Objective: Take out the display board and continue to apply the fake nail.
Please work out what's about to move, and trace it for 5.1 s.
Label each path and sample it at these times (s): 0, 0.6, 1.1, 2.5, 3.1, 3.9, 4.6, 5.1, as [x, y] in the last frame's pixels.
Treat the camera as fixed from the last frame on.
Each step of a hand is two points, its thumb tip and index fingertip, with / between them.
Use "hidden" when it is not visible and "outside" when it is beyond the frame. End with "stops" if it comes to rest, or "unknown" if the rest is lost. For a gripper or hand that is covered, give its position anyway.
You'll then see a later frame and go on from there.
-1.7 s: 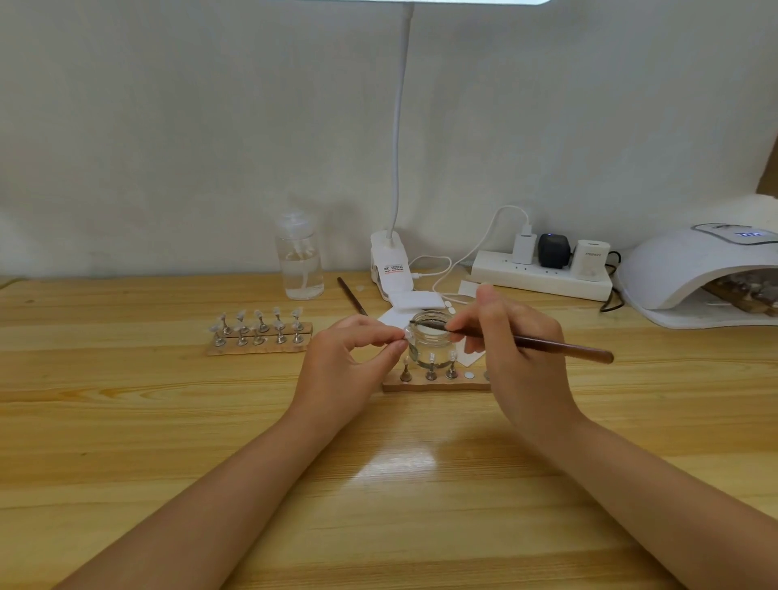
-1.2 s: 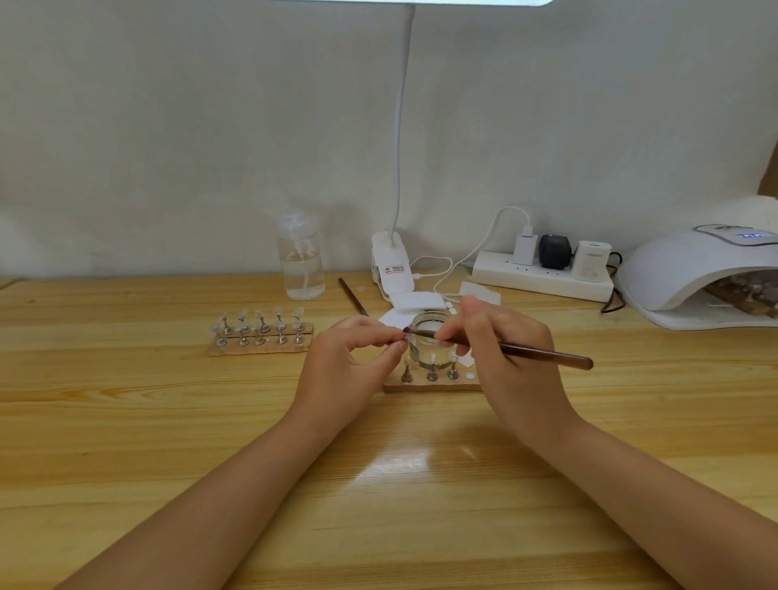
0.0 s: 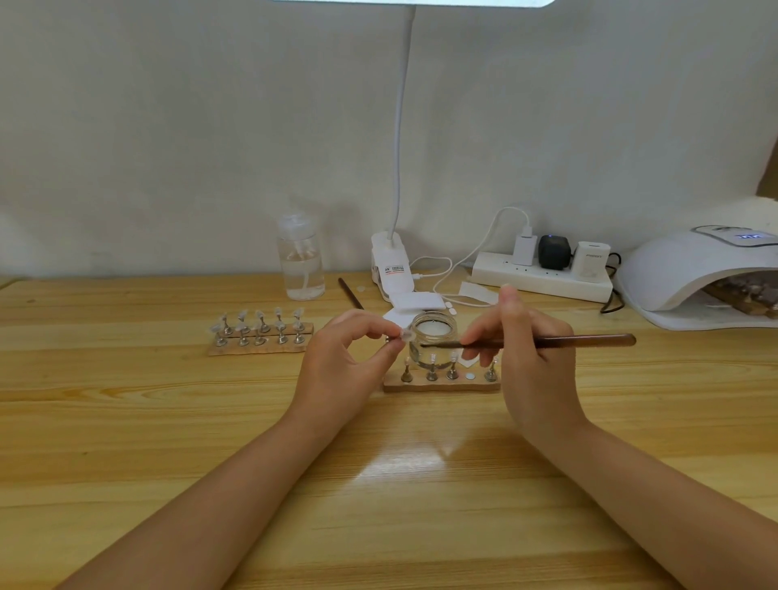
brown nail brush: [529, 342] [507, 358] [507, 357] [518, 341] [509, 346] stops
right hand: [502, 289]/[459, 340] [476, 306]/[438, 346] [473, 304]/[436, 345] [497, 289]/[449, 328] [480, 293]/[444, 330] [482, 295]/[441, 329] [478, 296]/[440, 333] [471, 296]/[441, 333]

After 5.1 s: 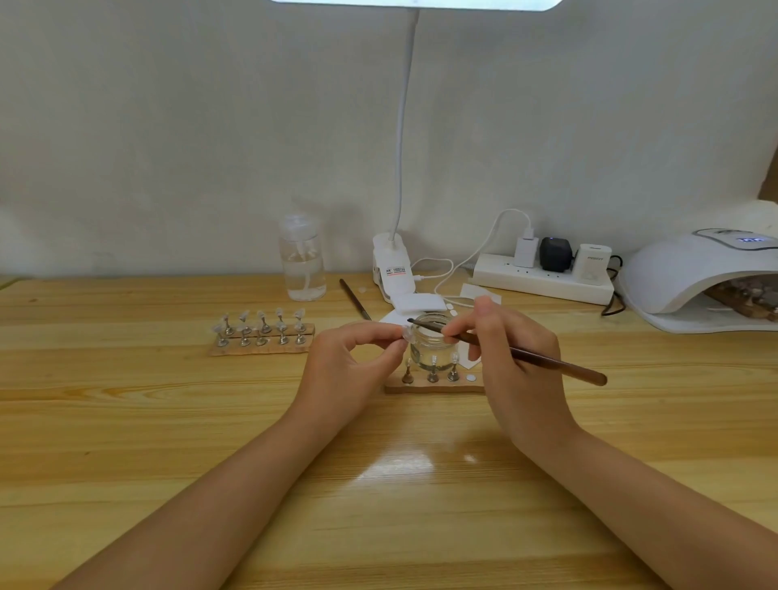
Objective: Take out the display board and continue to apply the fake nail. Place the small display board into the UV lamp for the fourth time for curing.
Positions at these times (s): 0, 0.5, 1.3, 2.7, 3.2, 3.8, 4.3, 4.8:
brown nail brush: [508, 350] [514, 349] [536, 337] [522, 350] [566, 320] [504, 384] [483, 372] [483, 372]
wooden nail display board: [442, 386] [442, 386] [442, 386] [445, 384] [456, 381] [423, 320] [441, 315] [678, 253]
metal nail stand with fake nail: [402, 337] [402, 338] [407, 340] [476, 368] [487, 368] [448, 295] [470, 291] [699, 229]
left hand: [403, 341]/[413, 329] [403, 345]/[415, 332] [410, 345]/[418, 328] [418, 382]/[409, 346] [423, 386]/[413, 352] [398, 338]/[371, 311] [420, 333]/[388, 299] [641, 273]/[611, 250]
right hand: [473, 298]/[443, 335] [489, 297]/[447, 334] [530, 277]/[462, 302] [466, 369]/[476, 341] [542, 287]/[510, 290] [489, 366]/[464, 362] [518, 334]/[502, 346] [720, 253]/[687, 254]

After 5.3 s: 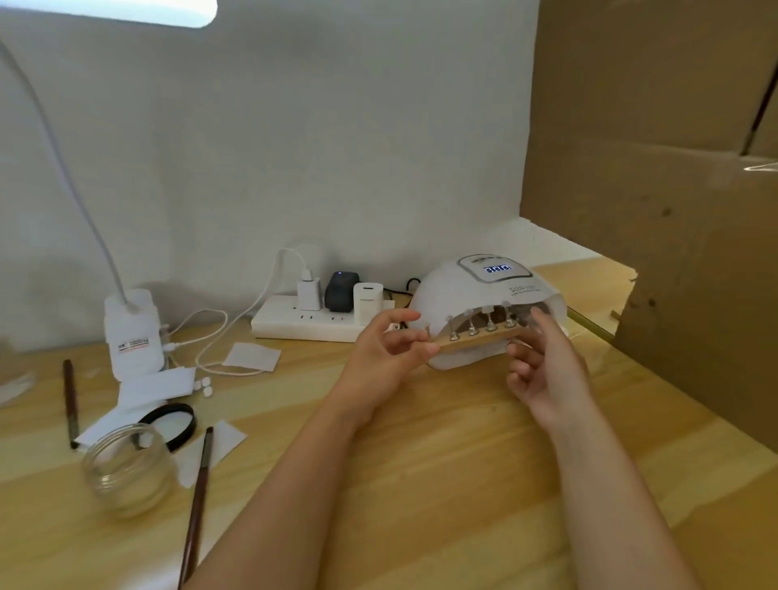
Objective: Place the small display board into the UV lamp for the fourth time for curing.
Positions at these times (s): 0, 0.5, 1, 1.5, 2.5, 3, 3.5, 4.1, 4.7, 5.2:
wooden nail display board: [477, 339] [491, 359] [517, 360] [492, 333] [479, 330] stops
wooden nail display board: [520, 324] [520, 324] [520, 324] [520, 324] [520, 324] [520, 324] [525, 327] [623, 354] [596, 322] [598, 313]
metal nail stand with fake nail: [508, 319] [514, 350] [537, 357] hidden hidden hidden hidden hidden hidden hidden
left hand: [440, 346]/[427, 314] [452, 359]/[443, 310] [418, 327]/[399, 294] [418, 328]/[406, 299] [409, 324]/[413, 303] [419, 335]/[426, 314] stops
right hand: [522, 307]/[506, 327] [532, 352]/[516, 368] [548, 368]/[542, 379] [495, 334]/[499, 337] [495, 247]/[479, 254] [543, 300]/[549, 305] [524, 331]/[533, 338] [638, 382]/[651, 384] [578, 326]/[595, 345] [588, 315]/[586, 346]

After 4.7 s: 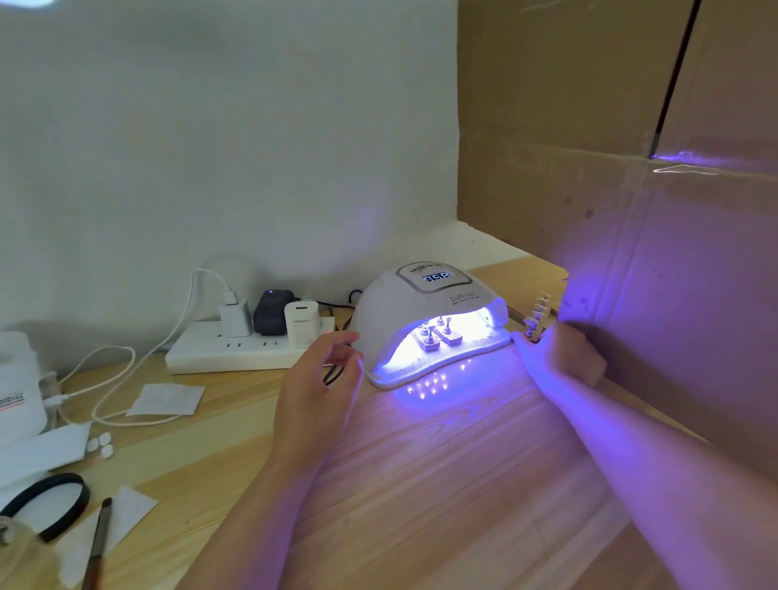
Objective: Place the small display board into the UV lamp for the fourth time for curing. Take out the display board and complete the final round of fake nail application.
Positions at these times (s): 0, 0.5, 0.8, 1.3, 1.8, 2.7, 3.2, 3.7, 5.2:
brown nail brush: [94, 562] [94, 562] [94, 562] [94, 562] [94, 562] outside [123, 356] [121, 402] [136, 412]
wooden nail display board: [536, 324] [537, 315] [550, 302] [550, 302] [550, 302] hidden hidden hidden hidden
left hand: [357, 358]/[366, 339] [353, 355]/[365, 338] [350, 356]/[359, 338] [326, 362]/[333, 389] outside outside outside outside outside
right hand: [520, 328]/[537, 345] [528, 316]/[529, 347] [526, 315]/[526, 313] [422, 263]/[412, 286] [168, 333]/[142, 378] outside [36, 433]/outside outside [26, 417]/[47, 465]

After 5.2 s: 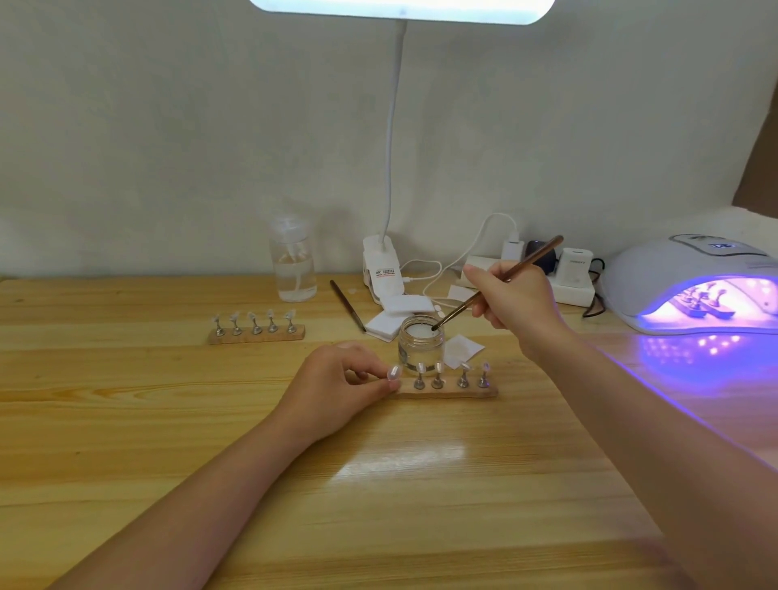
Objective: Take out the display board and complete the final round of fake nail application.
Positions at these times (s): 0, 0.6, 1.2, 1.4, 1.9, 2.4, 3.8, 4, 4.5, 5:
brown nail brush: [498, 282] [525, 278] [496, 380] [488, 383] [482, 384] [498, 388] [499, 378] [488, 380] [484, 382] [488, 390]
right hand: [465, 263]/[479, 288] [490, 253]/[494, 282] [441, 331]/[424, 368] [443, 335]/[420, 368] [443, 336]/[417, 369] [454, 338]/[425, 383] [460, 328]/[430, 363] [443, 330]/[420, 367] [438, 334]/[416, 375] [444, 342]/[416, 384]

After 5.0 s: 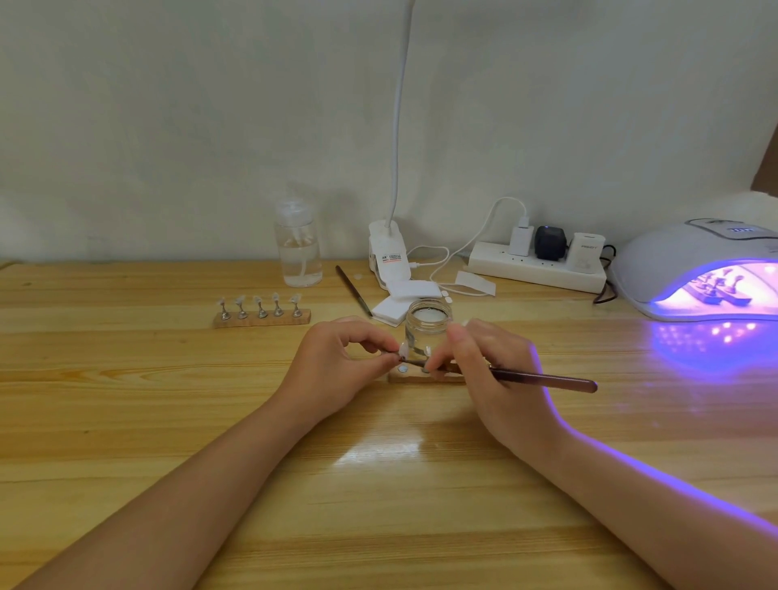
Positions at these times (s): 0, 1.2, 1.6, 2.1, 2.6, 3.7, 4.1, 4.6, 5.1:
left hand: [402, 357]/[405, 351] [403, 358]/[406, 354] [402, 355]/[404, 352] [403, 355]/[403, 353] [401, 354]/[403, 351] [396, 350]/[405, 331] [395, 353]/[404, 336] [392, 355]/[403, 343] [394, 353]/[405, 343]
right hand: [454, 323]/[425, 366] [450, 327]/[425, 373] [445, 326]/[424, 368] [449, 322]/[427, 365] [448, 325]/[424, 366] [448, 327]/[424, 367] [440, 333]/[418, 370] [451, 322]/[425, 366] [443, 321]/[421, 355]

